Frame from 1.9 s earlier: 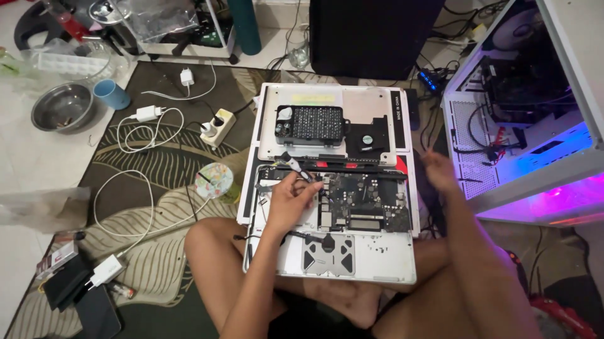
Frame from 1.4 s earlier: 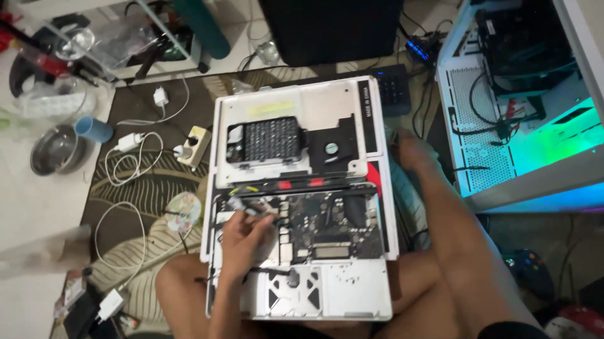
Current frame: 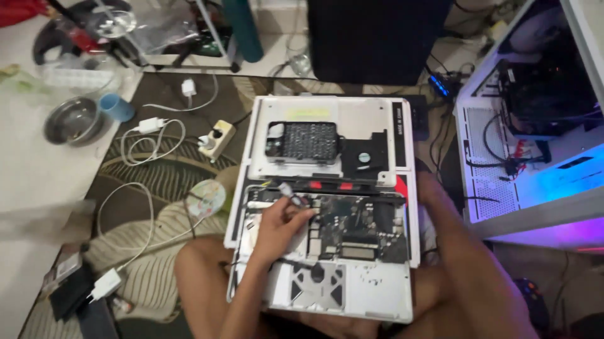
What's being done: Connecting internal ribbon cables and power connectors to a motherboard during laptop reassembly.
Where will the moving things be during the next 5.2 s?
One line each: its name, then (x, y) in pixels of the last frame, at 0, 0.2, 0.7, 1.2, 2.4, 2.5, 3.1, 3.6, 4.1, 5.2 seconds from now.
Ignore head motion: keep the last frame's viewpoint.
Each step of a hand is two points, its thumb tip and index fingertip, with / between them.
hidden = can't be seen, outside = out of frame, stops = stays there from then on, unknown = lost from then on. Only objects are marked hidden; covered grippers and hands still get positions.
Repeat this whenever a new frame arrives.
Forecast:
small orange brush: hidden hidden (366, 187) (364, 202) (366, 226) (365, 214) (366, 214) (367, 207) (370, 205) (396, 201)
black and silver screwdriver: (293, 197) (292, 181) (295, 174) (307, 178) (306, 182) stops
left hand: (310, 216)/(302, 214) (313, 199)/(305, 198) (310, 190)/(310, 181) (323, 192)/(324, 187) stops
right hand: (406, 171)/(407, 168) (428, 139)/(425, 148) (361, 195)/(366, 176) (364, 210)/(364, 203) (382, 219)/(367, 223) (377, 219)/(364, 215) (379, 212)/(364, 213) (378, 209)/(366, 206) (384, 205)/(370, 204) (414, 198)/(399, 201)

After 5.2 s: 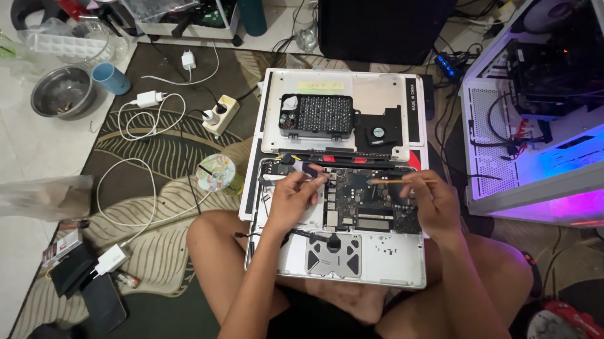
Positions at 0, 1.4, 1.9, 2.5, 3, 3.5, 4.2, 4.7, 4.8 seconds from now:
small orange brush: (396, 182) (411, 179) (392, 184) (387, 187) (384, 190) stops
black and silver screwdriver: (305, 169) (301, 167) (301, 166) (302, 165) (303, 160) (318, 161) stops
left hand: (321, 180)/(324, 173) (317, 179)/(319, 174) (320, 178)/(321, 175) (322, 176)/(324, 171) (320, 174)/(322, 163) (336, 174)/(335, 161) (336, 178)/(330, 171) stops
right hand: (414, 177)/(399, 181) (420, 179)/(410, 180) (395, 186)/(388, 186) (394, 189)/(386, 191) (386, 190)/(383, 190) (389, 190)/(386, 196) (389, 189)/(383, 194) (388, 192)/(382, 193) (388, 194)/(383, 199)

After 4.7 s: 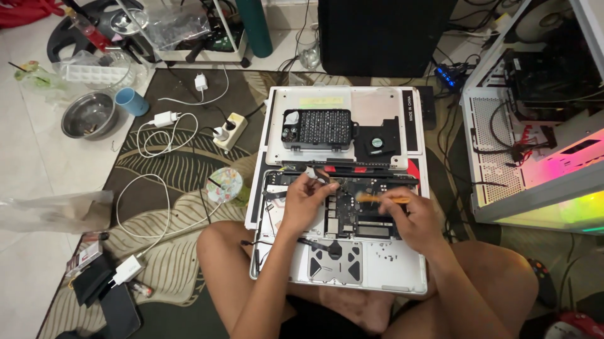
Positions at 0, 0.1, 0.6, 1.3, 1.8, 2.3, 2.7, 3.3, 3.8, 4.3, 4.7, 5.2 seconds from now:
small orange brush: (382, 199) (382, 203) (380, 200) (385, 196) (386, 194) (381, 196) (376, 199) (372, 200) (370, 206) (364, 210) (362, 214) (363, 217)
right hand: (387, 201)/(381, 203) (386, 203)/(382, 208) (385, 200)/(380, 202) (390, 194)/(385, 197) (390, 196)/(384, 196) (385, 197)/(379, 198) (384, 197)/(377, 201) (376, 201)/(370, 202) (375, 207)/(368, 207) (368, 214)/(361, 212) (368, 214)/(359, 217) (368, 215)/(361, 219)

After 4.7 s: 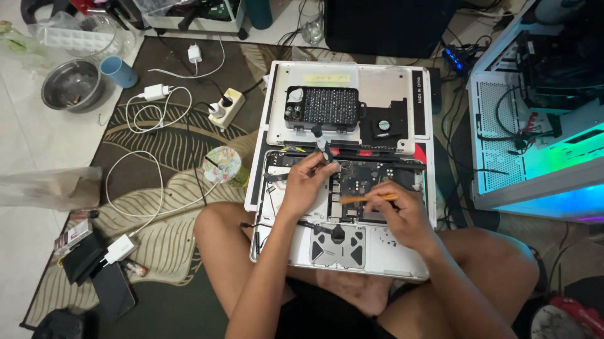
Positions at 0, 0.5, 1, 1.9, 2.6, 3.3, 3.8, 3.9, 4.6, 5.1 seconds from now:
small orange brush: (367, 198) (368, 200) (368, 201) (371, 199) (371, 174) (393, 166) (389, 172) (388, 184) (379, 184) (370, 192)
right hand: (374, 197)/(364, 200) (373, 199)/(366, 203) (375, 201)/(368, 206) (377, 196)/(371, 203) (378, 174)/(370, 176) (405, 163)/(396, 166) (396, 170)/(389, 172) (399, 175)/(390, 182) (385, 184)/(376, 187) (380, 186)/(370, 193)

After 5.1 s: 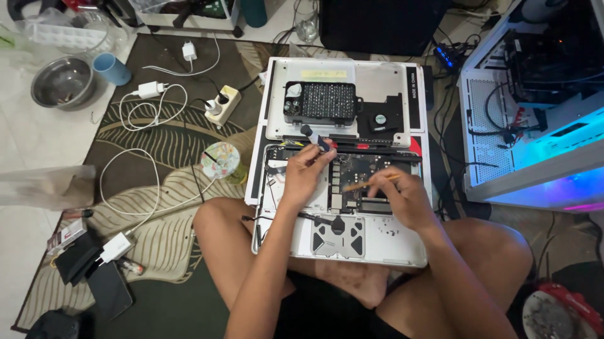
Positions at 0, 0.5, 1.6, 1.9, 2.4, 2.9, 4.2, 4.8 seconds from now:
small orange brush: (369, 183) (365, 183) (365, 189) (367, 189) (367, 195) (370, 197) (377, 186) (387, 189)
right hand: (379, 177)/(369, 184) (372, 181)/(362, 184) (372, 186)/(363, 191) (374, 186)/(365, 190) (374, 191)/(368, 203) (376, 190)/(372, 204) (385, 182)/(380, 195) (394, 180)/(387, 191)

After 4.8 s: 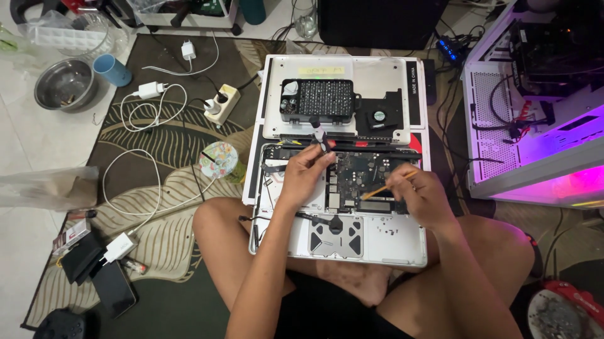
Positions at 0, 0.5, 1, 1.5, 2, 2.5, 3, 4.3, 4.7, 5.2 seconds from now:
small orange brush: (388, 186) (388, 186) (392, 185) (401, 180) (405, 181) (404, 181) (416, 187) (436, 190) (435, 178) (425, 181)
black and silver screwdriver: (322, 138) (321, 139) (320, 140) (316, 141) (359, 156) (356, 155) stops
left hand: (332, 158)/(335, 145) (332, 157)/(334, 146) (331, 158)/(333, 146) (336, 162)/(336, 147) (371, 180)/(366, 179) (371, 177)/(366, 176) (369, 176)/(367, 175) (364, 173)/(368, 166) (365, 173)/(357, 180) (365, 176)/(363, 175)
right hand: (395, 177)/(389, 189) (394, 179)/(389, 191) (396, 175)/(390, 187) (407, 170)/(400, 182) (411, 173)/(407, 190) (410, 173)/(404, 185) (427, 176)/(423, 193) (440, 181)/(436, 188) (447, 170)/(439, 173) (430, 172)/(430, 187)

